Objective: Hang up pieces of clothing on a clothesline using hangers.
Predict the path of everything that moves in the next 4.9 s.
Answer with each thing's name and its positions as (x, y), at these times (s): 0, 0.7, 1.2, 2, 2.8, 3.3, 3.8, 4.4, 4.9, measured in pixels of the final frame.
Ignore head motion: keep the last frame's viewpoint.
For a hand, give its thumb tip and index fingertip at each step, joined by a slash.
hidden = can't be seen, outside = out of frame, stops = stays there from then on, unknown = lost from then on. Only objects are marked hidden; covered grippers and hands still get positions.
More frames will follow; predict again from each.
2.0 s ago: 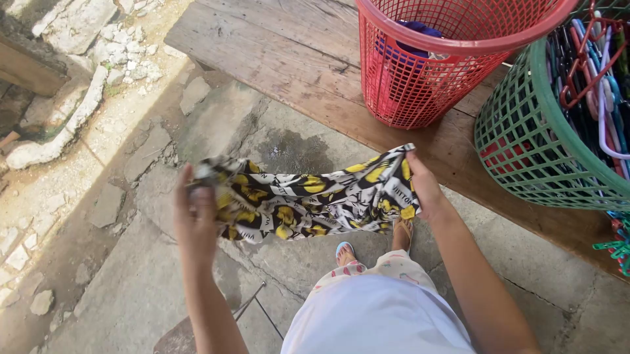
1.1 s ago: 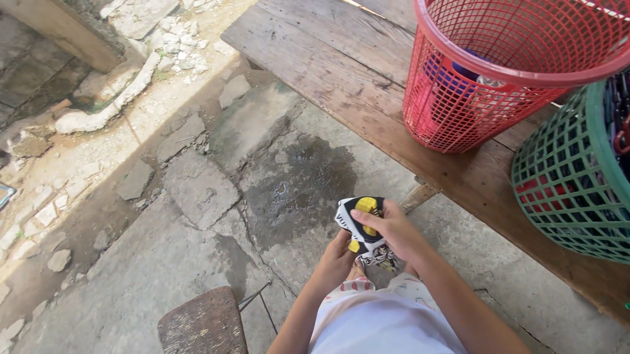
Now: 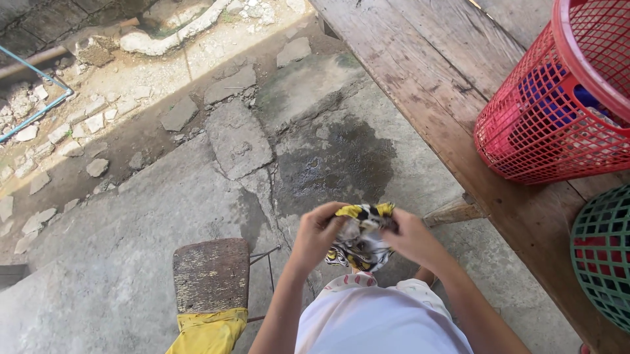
yellow, black and white patterned shirt: (360, 236) (379, 208) (405, 210) (367, 206) (381, 218) (342, 191) (350, 126) (369, 216) (373, 168)
left hand: (345, 217)/(350, 208) (351, 191)/(355, 175) (384, 208)/(393, 193) (349, 209)/(351, 183) (346, 212)/(348, 208) (301, 195)/(301, 193) (255, 74)/(258, 81) (298, 200)/(304, 191) (327, 190)/(336, 187)
right hand: (378, 233)/(375, 216) (401, 205)/(392, 190) (439, 194)/(434, 176) (375, 224)/(364, 220) (372, 238)/(354, 219) (409, 206)/(404, 195) (410, 59)/(404, 46) (429, 178)/(423, 170) (405, 152)/(402, 128)

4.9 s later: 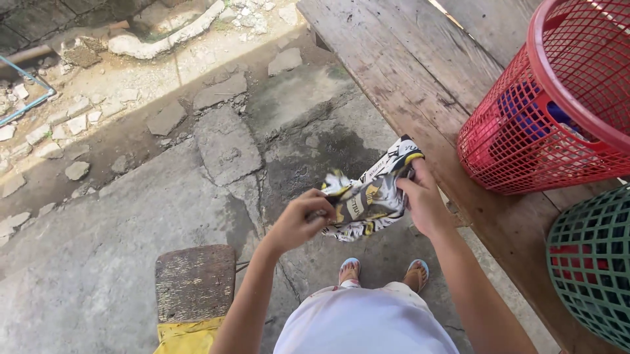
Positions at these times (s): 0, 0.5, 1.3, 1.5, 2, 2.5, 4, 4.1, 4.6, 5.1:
yellow, black and white patterned shirt: (366, 197) (355, 213) (351, 200) (331, 250) (372, 211) (344, 147) outside outside outside outside
left hand: (321, 219)/(330, 216) (315, 207)/(298, 198) (300, 249)/(303, 242) (279, 219)/(286, 201) (330, 204)/(329, 181) (273, 163)/(252, 139) (549, 284)/(583, 300) (622, 327)/outside outside outside
right hand: (397, 180)/(394, 157) (401, 208)/(386, 201) (404, 258)/(397, 245) (409, 236)/(405, 226) (421, 194)/(419, 189) (418, 239)/(421, 215) outside outside outside outside

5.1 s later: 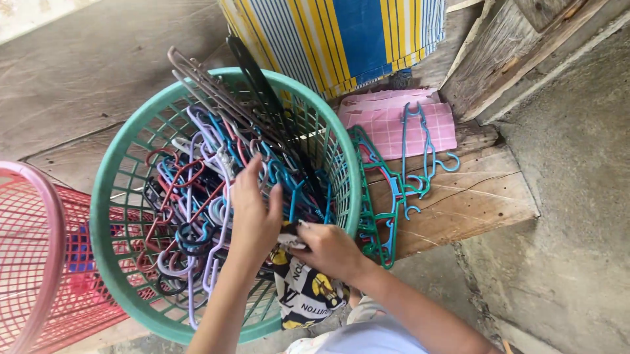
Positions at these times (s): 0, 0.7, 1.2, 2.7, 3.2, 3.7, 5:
yellow, black and white patterned shirt: (305, 285) (311, 278) (305, 282) (315, 289) (312, 292) (311, 290) (296, 321)
black plastic hanger: (276, 113) (299, 123) (272, 169) (245, 245) (279, 297) (247, 304) (194, 302)
left hand: (278, 189)/(260, 158) (315, 157)/(306, 158) (291, 181)/(282, 191) (186, 212)/(230, 237) (281, 281)/(280, 239) (255, 303)/(261, 253) outside
right hand: (290, 251)/(298, 238) (298, 246)/(308, 238) (298, 247)/(301, 238) (305, 255)/(294, 239) (300, 256)/(294, 246) (307, 250)/(299, 239) (287, 306)/(276, 290)

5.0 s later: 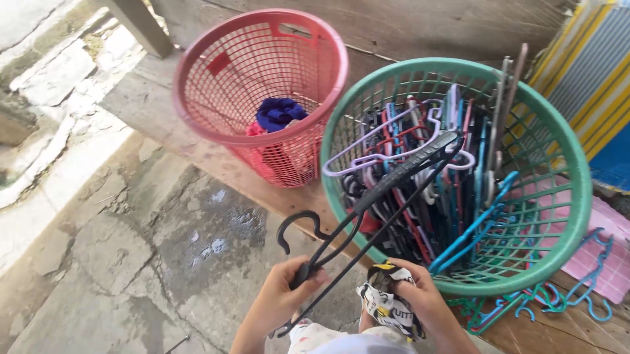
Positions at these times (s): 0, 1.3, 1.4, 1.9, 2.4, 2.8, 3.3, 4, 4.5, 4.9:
yellow, black and white patterned shirt: (389, 300) (201, 317) (204, 308) (211, 262) (240, 239) (234, 245) (283, 235) (276, 235) (258, 240) (259, 233)
black plastic hanger: (362, 216) (169, 265) (159, 270) (150, 267) (173, 265) (125, 292) (224, 275) (256, 279) (239, 268) (243, 271)
left hand: (321, 279)/(322, 279) (191, 322)/(179, 320) (187, 323)/(174, 319) (183, 298)/(170, 290) (192, 289)/(196, 290) (161, 296)/(150, 300) (199, 334)/(202, 325) (234, 320)/(235, 314) (228, 306)/(232, 302) (231, 308)/(234, 304)
right hand: (394, 283)/(388, 264) (191, 316)/(198, 302) (203, 297)/(210, 286) (243, 228)/(240, 216) (286, 217)/(272, 185) (296, 209)/(280, 184) (315, 216)/(297, 192) (297, 245)/(280, 222) (273, 275)/(256, 255) (254, 277)/(242, 262)

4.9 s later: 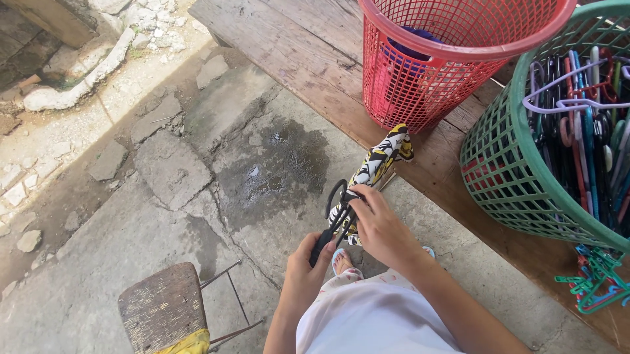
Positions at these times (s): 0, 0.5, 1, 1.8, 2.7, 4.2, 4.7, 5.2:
yellow, black and white patterned shirt: (372, 177) (357, 194) (356, 201) (376, 221) (383, 233) (354, 212) (353, 214) (348, 211)
black plastic hanger: (345, 211) (306, 224) (307, 229) (342, 220) (346, 217) (348, 202) (377, 200) (372, 199)
left hand: (332, 244)/(328, 242) (282, 255)/(282, 255) (282, 258)/(285, 251) (307, 235)/(303, 222) (357, 216)/(361, 209) (311, 208)/(320, 184) (284, 205)/(286, 186) (271, 206)/(271, 182)
right hand: (359, 220)/(349, 202) (396, 162)/(387, 144) (408, 171)/(396, 167) (361, 219)/(366, 207) (376, 226)/(381, 218) (366, 209)/(367, 202) (395, 211)/(395, 199) (395, 210)/(395, 197)

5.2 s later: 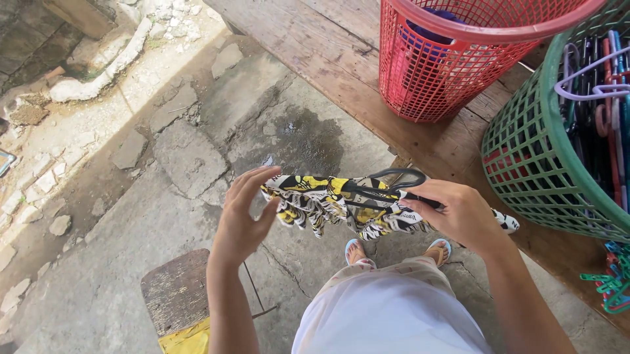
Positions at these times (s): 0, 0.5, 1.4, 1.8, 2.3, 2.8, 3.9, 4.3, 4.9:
yellow, black and white patterned shirt: (359, 205) (368, 194) (358, 184) (355, 183) (358, 195) (363, 203) (371, 175) (354, 167) (360, 170)
black plastic hanger: (384, 193) (349, 178) (327, 167) (326, 167) (362, 172) (389, 176) (381, 136) (346, 120) (321, 128)
left hand: (282, 198)/(282, 174) (317, 188)/(325, 173) (289, 174)/(297, 160) (289, 172)/(297, 158) (314, 176)/(309, 163) (284, 176)/(290, 163) (307, 145)/(319, 121) (281, 133)/(296, 114) (254, 146)/(269, 125)
right hand: (407, 204)/(408, 191) (443, 177)/(443, 170) (484, 158)/(490, 156) (461, 173)/(462, 152) (410, 177)/(413, 154) (434, 185)/(434, 163) (438, 151)/(447, 117) (454, 122)/(447, 98) (469, 144)/(472, 111)

